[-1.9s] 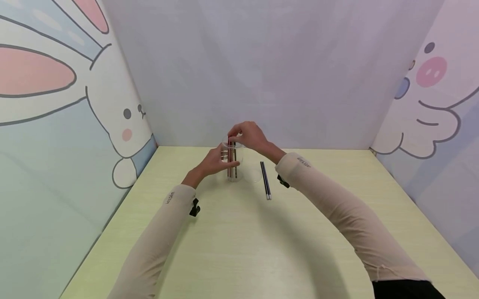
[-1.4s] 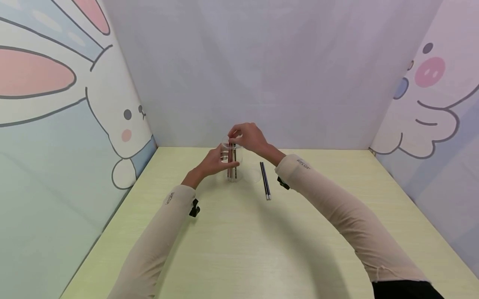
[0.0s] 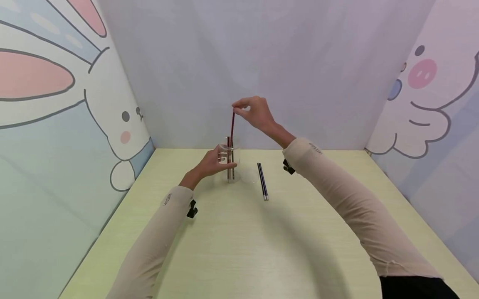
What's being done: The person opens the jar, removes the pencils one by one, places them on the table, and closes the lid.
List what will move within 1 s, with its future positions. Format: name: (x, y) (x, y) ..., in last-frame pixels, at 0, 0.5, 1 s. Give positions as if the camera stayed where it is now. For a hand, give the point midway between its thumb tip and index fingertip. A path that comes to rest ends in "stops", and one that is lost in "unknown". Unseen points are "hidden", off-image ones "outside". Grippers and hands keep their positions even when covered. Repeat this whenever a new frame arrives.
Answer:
red striped pencil: (232, 130) (237, 120) (246, 111)
right hand: (232, 107) (240, 92) (250, 82)

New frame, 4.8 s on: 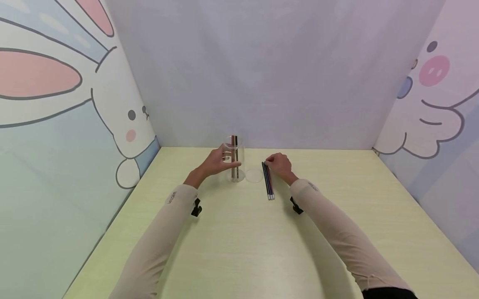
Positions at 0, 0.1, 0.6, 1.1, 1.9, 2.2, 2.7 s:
right hand: (267, 162) (267, 162) (267, 161) (261, 153) (251, 138) (247, 134) (239, 133)

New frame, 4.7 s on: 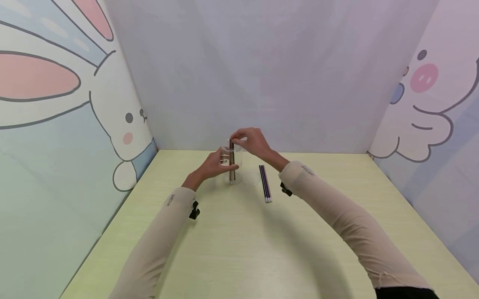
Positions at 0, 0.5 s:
black pencil: (234, 160) (234, 150)
right hand: (231, 139) (231, 127)

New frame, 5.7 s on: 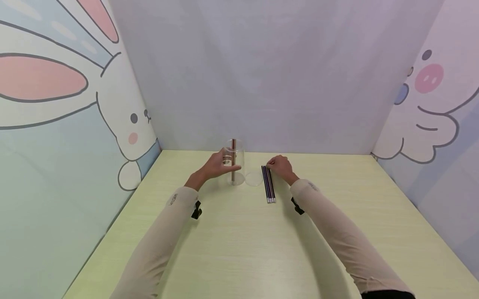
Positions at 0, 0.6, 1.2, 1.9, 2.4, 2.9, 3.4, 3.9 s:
right hand: (268, 166) (268, 166) (267, 162) (257, 149) (250, 140) (241, 136) (233, 138) (232, 141)

